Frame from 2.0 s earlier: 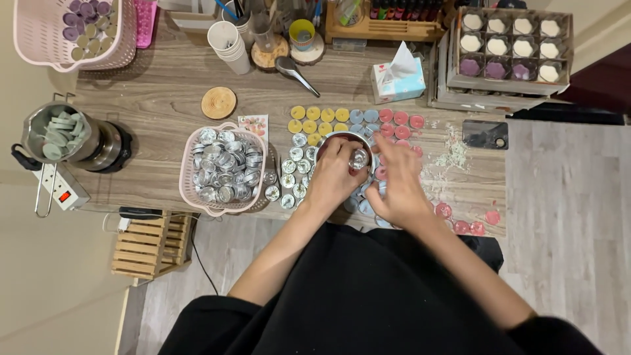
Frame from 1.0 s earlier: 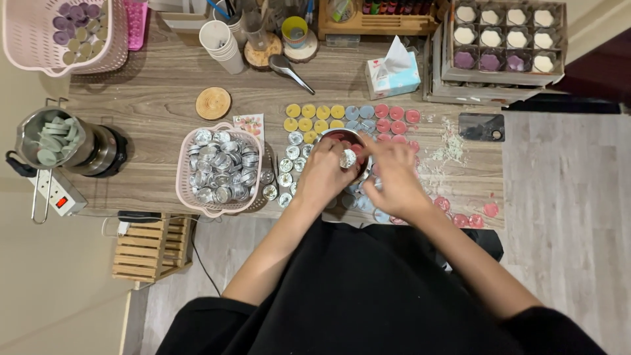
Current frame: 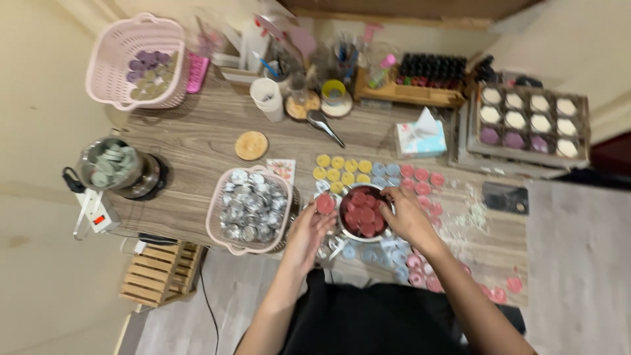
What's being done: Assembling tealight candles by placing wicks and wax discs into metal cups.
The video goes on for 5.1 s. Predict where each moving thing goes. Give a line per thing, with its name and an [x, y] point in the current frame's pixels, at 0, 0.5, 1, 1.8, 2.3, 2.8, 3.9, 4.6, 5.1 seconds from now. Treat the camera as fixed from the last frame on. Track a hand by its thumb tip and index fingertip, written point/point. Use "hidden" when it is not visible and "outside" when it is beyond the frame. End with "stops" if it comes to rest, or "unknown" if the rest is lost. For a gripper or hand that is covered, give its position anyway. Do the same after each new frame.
metal tealight cup with red wax: [324, 204] [268, 200] [266, 188] [284, 183] [345, 201] [361, 206] [375, 208] [369, 204] [376, 200]
gold spoon with white handle: hidden hidden hidden [358, 108] [374, 221] [380, 227] [381, 230] [394, 218] [399, 217]
left hand: [313, 205]/[323, 199] [254, 203]/[272, 196] [253, 192]/[267, 187] [270, 183]/[286, 173] [330, 199]/[347, 193] [357, 206]/[369, 201] [363, 210]/[370, 203] [366, 207]/[372, 194] [378, 202]/[382, 192]
right hand: [381, 204]/[384, 192] [319, 128]/[323, 119] [283, 77]/[287, 65] [381, 121]/[378, 121] [379, 240]/[379, 230] [386, 246]/[383, 237] [383, 235]/[379, 237] [398, 223]/[387, 224] [403, 219]/[392, 229]

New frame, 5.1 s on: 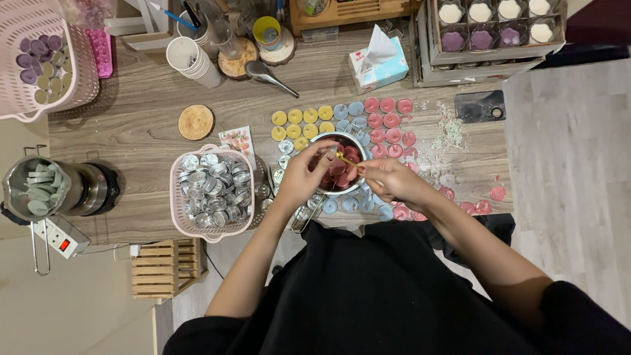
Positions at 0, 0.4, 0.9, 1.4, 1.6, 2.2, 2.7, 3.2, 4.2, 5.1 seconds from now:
metal tealight cup with red wax: [330, 156] [329, 154] [328, 160] [323, 162] [324, 162] [316, 158] [316, 170] [315, 171] hidden hidden
gold spoon with white handle: [359, 167] [354, 172] [354, 164] [349, 162] [348, 161] [360, 155] [346, 177] [358, 176] [373, 175] [438, 165]
left hand: [332, 157]/[336, 144] [328, 148]/[327, 147] [314, 140]/[327, 150] [315, 142]/[336, 157] [320, 143]/[331, 147] [305, 142]/[319, 156] [308, 153]/[319, 171] [309, 161]/[318, 172] [206, 220]/[181, 211] [374, 199]/[371, 176]
right hand: [362, 169]/[354, 181] [357, 176]/[350, 182] [359, 170]/[355, 175] [354, 167]/[347, 155] [354, 168]/[343, 157] [366, 158]/[361, 150] [355, 185]/[344, 174] [362, 178]/[354, 164] [373, 182]/[368, 170] [446, 171]/[445, 161]

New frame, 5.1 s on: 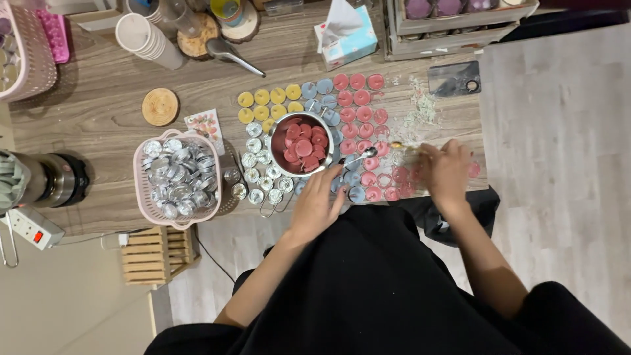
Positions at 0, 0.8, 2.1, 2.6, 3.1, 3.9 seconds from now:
gold spoon with white handle: [418, 150] [404, 160] [453, 133] [450, 139] stops
pink tealight in metal cup: [382, 132] [382, 132] [382, 132] [384, 137] [408, 139] [338, 153]
long thin silver spoon: [355, 159] [355, 159] [366, 154] [360, 163] [345, 172] hidden
left hand: [343, 190]/[337, 166] [336, 177]/[329, 153] [350, 166]/[356, 152] [346, 177]/[348, 164] [334, 184]/[338, 169] [338, 167]/[334, 141]
right hand: [425, 156]/[424, 145] [408, 168]/[408, 164] [454, 145]/[458, 140] [385, 142]/[386, 131] [403, 137]/[403, 136] [352, 146]/[346, 144]

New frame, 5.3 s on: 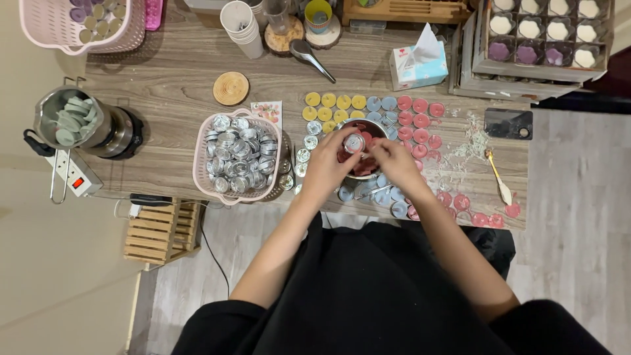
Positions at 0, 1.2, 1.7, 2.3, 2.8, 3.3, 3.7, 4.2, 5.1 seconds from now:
pink tealight in metal cup: [354, 144] [361, 139] [363, 140] [364, 140] [367, 143] [366, 144] [363, 146] [358, 141] [368, 139]
left hand: [361, 154]/[355, 129] [368, 149]/[363, 124] [369, 148]/[364, 127] [369, 150]/[366, 126] [371, 153]/[369, 129] [369, 155]/[367, 131] [366, 156]/[364, 132] [359, 152]/[355, 126] [364, 150]/[366, 124]
right hand: [372, 150]/[372, 147] [377, 138]/[367, 132] [378, 140]/[376, 136] [381, 141]/[375, 139] [380, 150]/[384, 135] [378, 149]/[383, 137] [377, 143]/[376, 136] [374, 141]/[366, 139] [380, 138]/[375, 136]

